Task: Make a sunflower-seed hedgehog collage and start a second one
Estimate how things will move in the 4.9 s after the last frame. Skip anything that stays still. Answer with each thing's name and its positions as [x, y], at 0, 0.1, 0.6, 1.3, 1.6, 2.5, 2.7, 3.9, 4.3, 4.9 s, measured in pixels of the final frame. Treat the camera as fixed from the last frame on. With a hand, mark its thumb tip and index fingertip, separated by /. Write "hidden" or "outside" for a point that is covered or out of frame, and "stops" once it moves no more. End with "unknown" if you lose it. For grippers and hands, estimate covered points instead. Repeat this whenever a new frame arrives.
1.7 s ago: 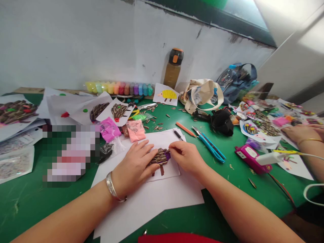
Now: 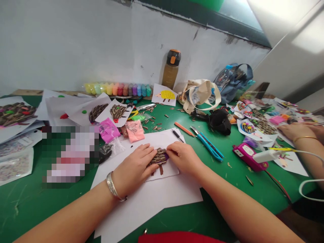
sunflower seed: [159, 128] [159, 128] [153, 128] [172, 149] [167, 154] stops
right hand: [169, 150]/[167, 155] [173, 147]/[170, 150] [157, 127]/[155, 131] [175, 149]/[172, 149] [173, 153]/[165, 155] [171, 153]/[169, 156] [169, 154]/[167, 158] [173, 148]/[173, 150] [168, 152]/[167, 152] [179, 142]/[175, 142]

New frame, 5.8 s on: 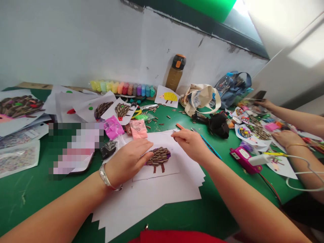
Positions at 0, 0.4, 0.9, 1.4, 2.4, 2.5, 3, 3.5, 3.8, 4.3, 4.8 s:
sunflower seed: [172, 136] [173, 154] [170, 153] [169, 154] [168, 154] [168, 154] [167, 154] [167, 154] [167, 154] hidden hidden
sunflower seed: [161, 124] [161, 124] [161, 124] [161, 124] [161, 124] [161, 124] [161, 124] [161, 124] [171, 143] [172, 157] [170, 157]
left hand: [151, 154]/[155, 147] [160, 167]/[168, 159] [159, 164]/[167, 158] [159, 164]/[168, 158] [159, 164]/[168, 158] [159, 164]/[168, 159] [159, 166]/[166, 159] [155, 159]/[161, 154] [158, 161]/[163, 158] [159, 164]/[164, 156] [159, 164]/[166, 156]
right hand: [177, 137]/[170, 138] [176, 153]/[172, 154] [174, 153]/[169, 154] [172, 155]/[167, 156] [171, 155]/[168, 159] [171, 155]/[168, 158] [175, 137]/[171, 142] [164, 125]/[161, 127] [174, 142]/[170, 144] [177, 156]/[171, 157] [173, 157]/[170, 158]

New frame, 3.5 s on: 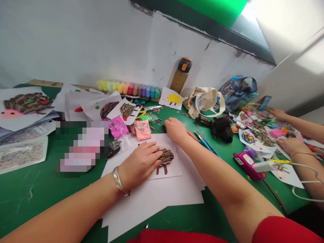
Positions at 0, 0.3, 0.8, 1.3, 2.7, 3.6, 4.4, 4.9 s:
sunflower seed: [165, 126] [176, 145] [176, 159] [174, 159] [174, 156] [176, 156] [175, 155] [172, 155]
left hand: [160, 160]/[166, 155] [162, 162]/[167, 159] [163, 165]/[169, 158] [164, 165]/[171, 158] [164, 165]/[169, 160] [165, 165]/[171, 162] [164, 165]/[169, 158] [166, 165]/[168, 159]
right hand: [168, 126]/[165, 128] [179, 144]/[175, 145] [181, 159]/[175, 159] [178, 159]/[174, 160] [177, 158]/[173, 159] [180, 155]/[178, 159] [178, 156]/[175, 158] [174, 157]/[172, 161]

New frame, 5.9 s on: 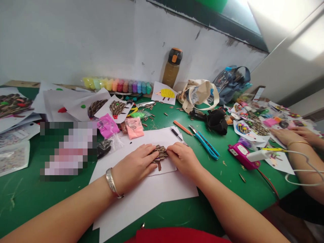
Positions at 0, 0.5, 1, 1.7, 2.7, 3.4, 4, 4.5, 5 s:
bag of green clay: [137, 115] [137, 115] [137, 115] [137, 115] [137, 115] [135, 115] [109, 145] [107, 140] [108, 141]
bag of salmon-pink clay: [134, 128] [134, 128] [134, 128] [134, 128] [134, 128] [134, 128] [134, 128] [139, 143] [127, 124]
left hand: [157, 163]/[161, 156] [154, 163]/[159, 148] [139, 164]/[144, 151] [124, 159]/[129, 149] [119, 156]/[127, 150] [116, 158]/[125, 152] [116, 153]/[115, 136] [112, 146]/[112, 137] [111, 149]/[112, 138]
right hand: [168, 151]/[166, 154] [172, 148]/[168, 151] [169, 154]/[164, 142] [169, 148]/[164, 141] [162, 123]/[160, 119] [139, 108]/[139, 108] [126, 137]/[127, 136] [143, 141]/[146, 138] [133, 120]/[125, 115]

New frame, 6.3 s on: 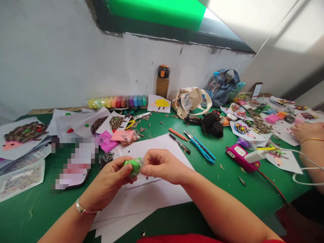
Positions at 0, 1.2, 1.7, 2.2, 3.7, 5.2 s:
bag of green clay: [134, 166] [131, 173] [127, 176] [139, 215] [129, 198] [126, 189]
left hand: [135, 164]/[138, 165] [128, 167]/[133, 166] [128, 166]/[131, 173] [134, 236]/[143, 211] [138, 205]/[140, 208] [136, 190]/[136, 198]
right hand: [140, 171]/[149, 169] [138, 176]/[145, 180] [141, 176]/[144, 180] [153, 226]/[154, 227] [153, 200]/[146, 206] [142, 182]/[144, 188]

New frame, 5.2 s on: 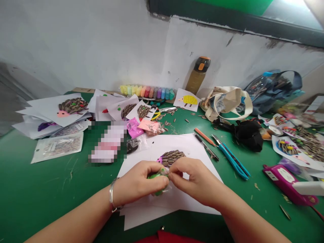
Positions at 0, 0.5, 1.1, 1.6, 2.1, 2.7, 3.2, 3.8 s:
bag of green clay: [159, 179] [165, 169] [163, 171] [163, 171] [163, 169] stops
left hand: [166, 182]/[165, 190] [169, 171]/[168, 174] [169, 168]/[167, 175] [169, 166]/[165, 175] [168, 164]/[165, 174] [168, 161]/[164, 173] [163, 155]/[164, 165] [164, 159]/[169, 164]
right hand: [171, 176]/[174, 183] [175, 165]/[181, 176] [172, 167]/[177, 175] [169, 176]/[167, 176] [173, 170]/[168, 173] [173, 170]/[167, 172] [179, 165]/[181, 166] [172, 169]/[165, 167]

